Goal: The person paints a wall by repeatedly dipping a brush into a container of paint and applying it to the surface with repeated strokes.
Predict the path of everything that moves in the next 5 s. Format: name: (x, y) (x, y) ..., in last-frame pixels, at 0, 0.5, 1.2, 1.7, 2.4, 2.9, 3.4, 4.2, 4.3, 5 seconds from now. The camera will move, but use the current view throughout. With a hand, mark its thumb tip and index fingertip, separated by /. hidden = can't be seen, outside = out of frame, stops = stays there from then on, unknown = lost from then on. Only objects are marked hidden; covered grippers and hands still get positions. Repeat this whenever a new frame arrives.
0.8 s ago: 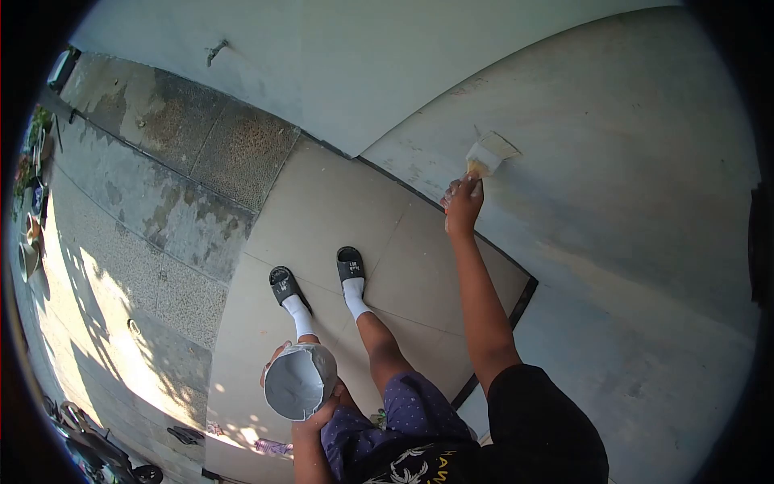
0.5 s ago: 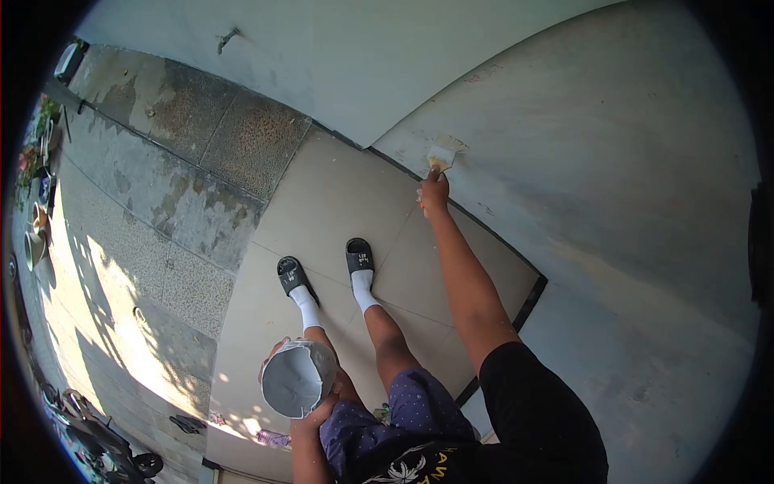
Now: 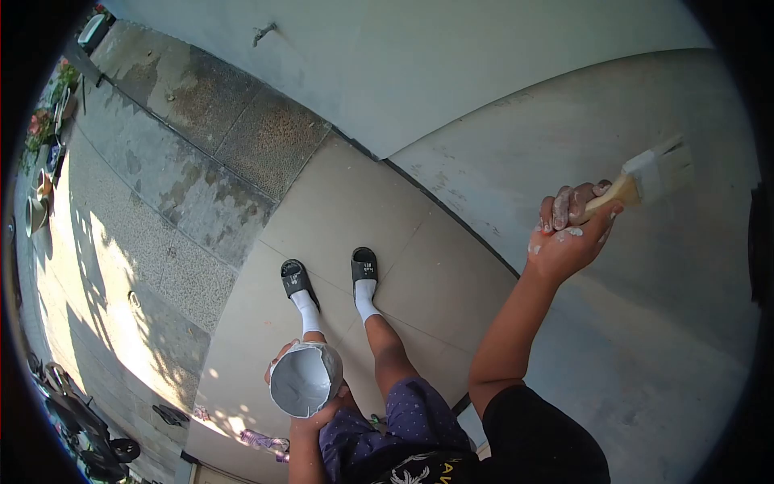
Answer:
wooden-handled paintbrush: (630, 185) (420, 164) (480, 173) (447, 175) (439, 184) (438, 174) (436, 177) (438, 179) (433, 190) (432, 205)
cut plastic paint container: (306, 378) (312, 366) (318, 363) (310, 372) (304, 357) (296, 359) (301, 361) (296, 364) (296, 364) (281, 355)
left hand: (346, 391)/(324, 371) (352, 373)/(322, 353) (359, 368)/(306, 338) (347, 377)/(302, 355) (345, 363)/(295, 333) (336, 365)/(288, 333) (339, 370)/(296, 342) (334, 372)/(292, 344) (331, 371)/(292, 343) (327, 373)/(293, 338)
right hand: (622, 203)/(599, 185) (426, 164)/(415, 174) (481, 177)/(464, 182) (446, 182)/(432, 191) (445, 188)/(433, 198) (442, 178)/(430, 189) (443, 181)/(430, 191) (442, 184)/(428, 195) (438, 190)/(425, 202) (434, 209)/(423, 217)

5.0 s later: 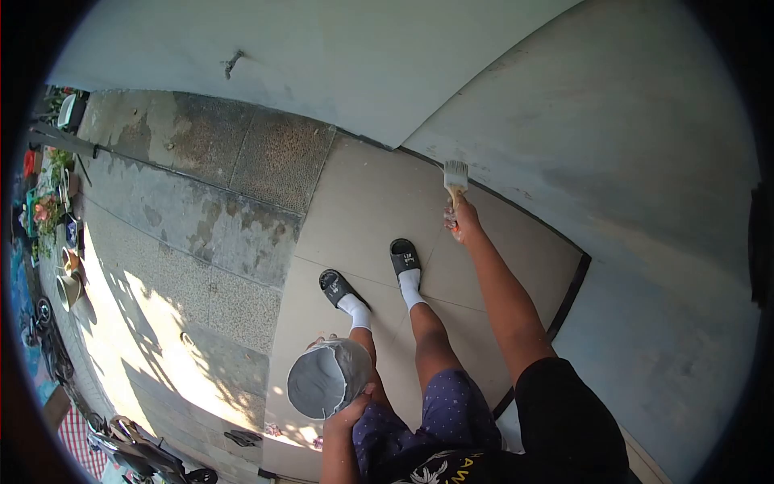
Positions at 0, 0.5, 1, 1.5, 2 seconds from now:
wooden-handled paintbrush: (455, 186) (451, 229) (472, 180) (474, 172) (470, 171)
cut plastic paint container: (328, 376) (357, 276) (393, 192) (477, 202) (494, 210)
left hand: (375, 387)/(338, 357) (412, 335)/(387, 216) (411, 270)/(391, 166) (485, 281)/(465, 171) (498, 288)/(480, 176)
right hand: (457, 190)/(448, 201) (449, 245)/(441, 240) (473, 192)/(465, 192) (474, 184)/(467, 184) (470, 184)/(463, 185)

